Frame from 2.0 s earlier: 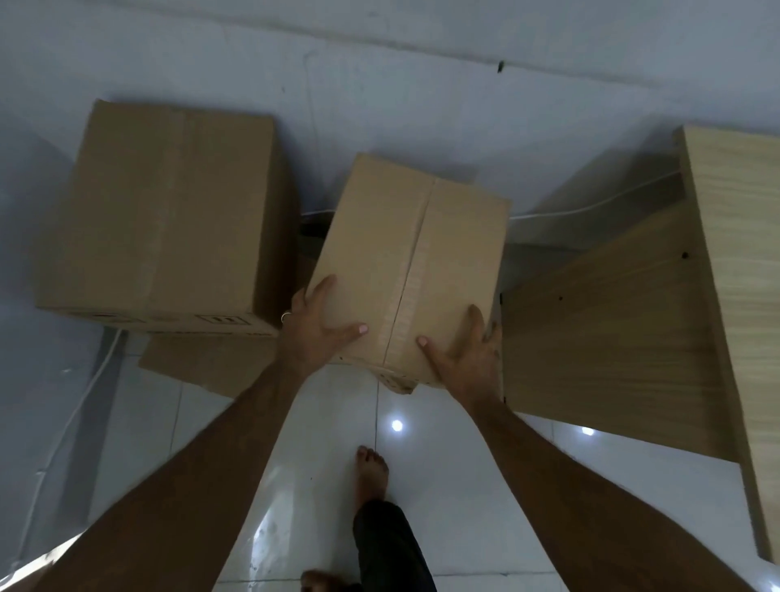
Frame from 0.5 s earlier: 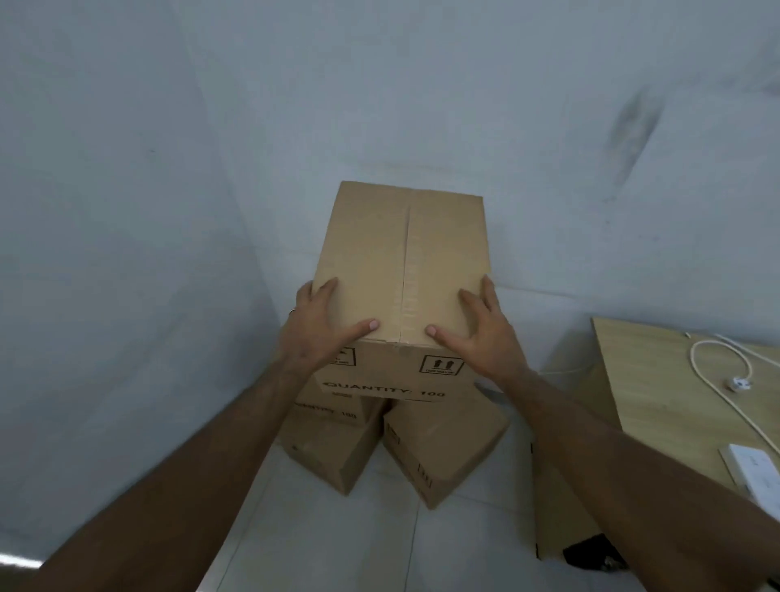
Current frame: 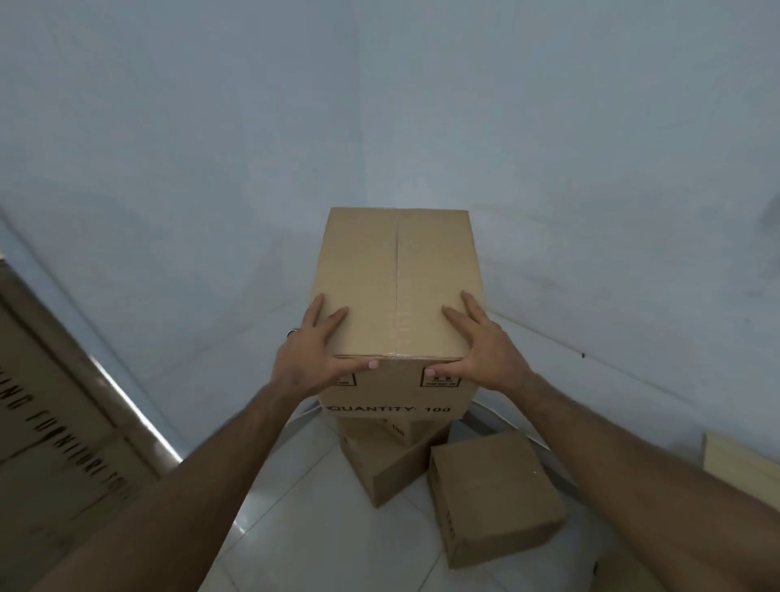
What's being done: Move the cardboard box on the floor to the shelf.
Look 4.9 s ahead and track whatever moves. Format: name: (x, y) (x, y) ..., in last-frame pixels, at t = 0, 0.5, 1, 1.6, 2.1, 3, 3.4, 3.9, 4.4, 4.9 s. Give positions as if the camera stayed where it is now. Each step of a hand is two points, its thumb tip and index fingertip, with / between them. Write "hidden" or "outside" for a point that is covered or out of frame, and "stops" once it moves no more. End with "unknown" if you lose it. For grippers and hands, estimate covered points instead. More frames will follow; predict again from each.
brown cardboard box: (397, 308) (308, 367) outside hidden hidden hidden hidden hidden hidden hidden
left hand: (380, 361)/(344, 306) (299, 442)/(232, 367) outside unknown
right hand: (423, 371)/(444, 306) (361, 420)/(358, 335) outside unknown

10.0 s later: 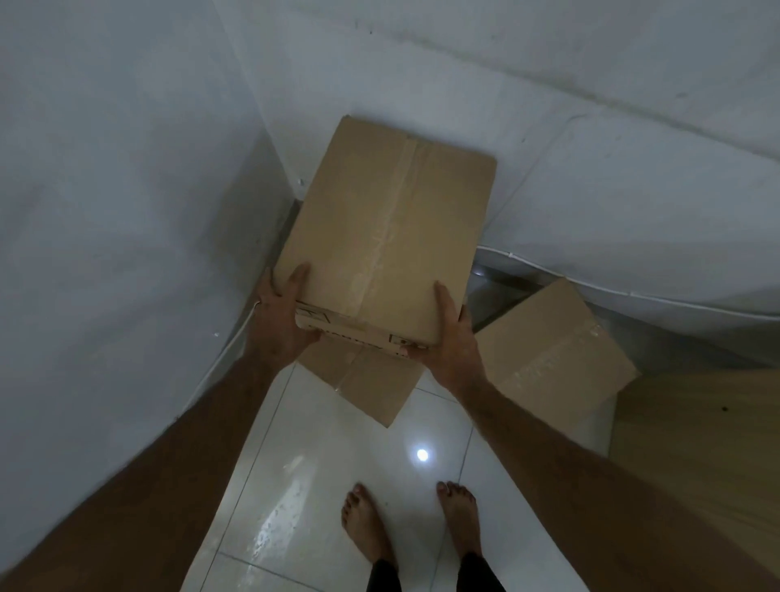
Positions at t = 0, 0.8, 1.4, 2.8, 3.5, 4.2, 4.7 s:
brown cardboard box: (385, 238) (362, 241) (250, 355) hidden hidden hidden hidden
left hand: (326, 337)/(303, 266) (320, 352)/(264, 278) outside unknown
right hand: (400, 351)/(441, 285) (417, 361)/(447, 284) (411, 535)/(388, 387) unknown

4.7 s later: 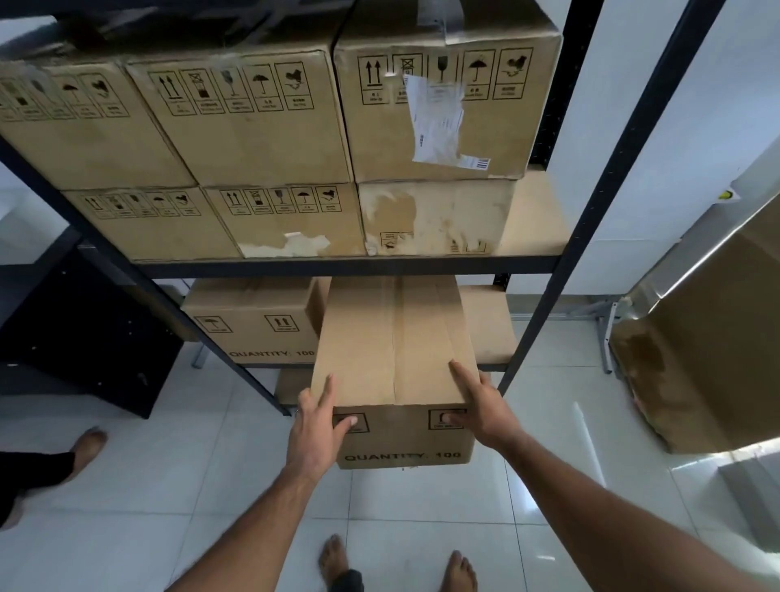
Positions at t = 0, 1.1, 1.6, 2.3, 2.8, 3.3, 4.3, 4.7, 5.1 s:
brown cardboard box: (395, 366) (377, 333) (374, 323) (374, 320) (366, 318) (366, 318) hidden hidden hidden
left hand: (356, 417)/(326, 371) (340, 333)/(340, 305) (338, 313)/(339, 286) (354, 319)/(348, 286) (411, 356)/(417, 315) (589, 553)/(612, 494) unknown
right hand: (447, 418)/(453, 361) (411, 338)/(431, 329) (408, 317)/(425, 305) (415, 314)/(439, 298) (462, 361)/(499, 356) outside unknown

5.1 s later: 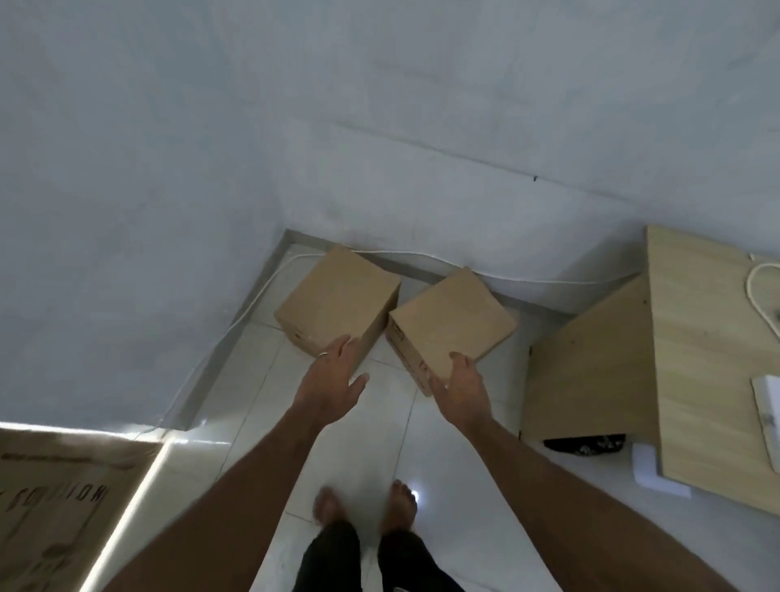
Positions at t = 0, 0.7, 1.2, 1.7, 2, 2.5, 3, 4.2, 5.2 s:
brown cardboard box: (448, 327) (448, 327) (446, 330) (443, 332) (442, 332) (450, 334) (455, 289) outside outside
left hand: (365, 375)/(355, 340) (407, 361)/(400, 326) (405, 350)/(404, 313) (408, 349)/(404, 311) (409, 349)/(407, 311) (418, 350)/(409, 312) (413, 320)/(388, 269) outside unknown
right hand: (431, 372)/(452, 356) (427, 378)/(452, 367) (425, 368)/(454, 356) (430, 372)/(458, 357) (428, 373)/(458, 358) (448, 379)/(480, 358) (484, 353)/(519, 303) outside outside

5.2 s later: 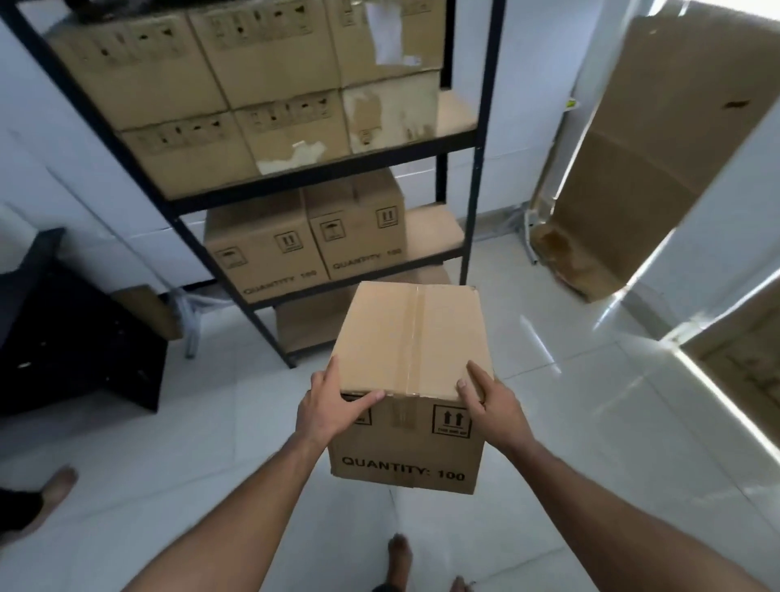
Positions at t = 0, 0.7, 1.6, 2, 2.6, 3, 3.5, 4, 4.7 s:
brown cardboard box: (411, 378) (329, 342) (328, 346) (328, 347) (324, 352) (323, 349) (314, 338) (307, 331) (305, 324)
left hand: (387, 392)/(345, 354) (309, 374)/(273, 361) (315, 373)/(288, 366) (315, 366)/(290, 358) (311, 360)/(289, 346) (307, 351)/(290, 341) (298, 334)/(294, 324) (290, 325)/(286, 315) (287, 314)/(284, 306)
right hand: (462, 380)/(471, 362) (368, 348)/(398, 324) (359, 351)/(369, 340) (355, 347)/(364, 334) (348, 355)/(356, 328) (344, 347)/(352, 321) (334, 331)/(343, 308) (325, 321)/(335, 298) (320, 310)/(328, 290)

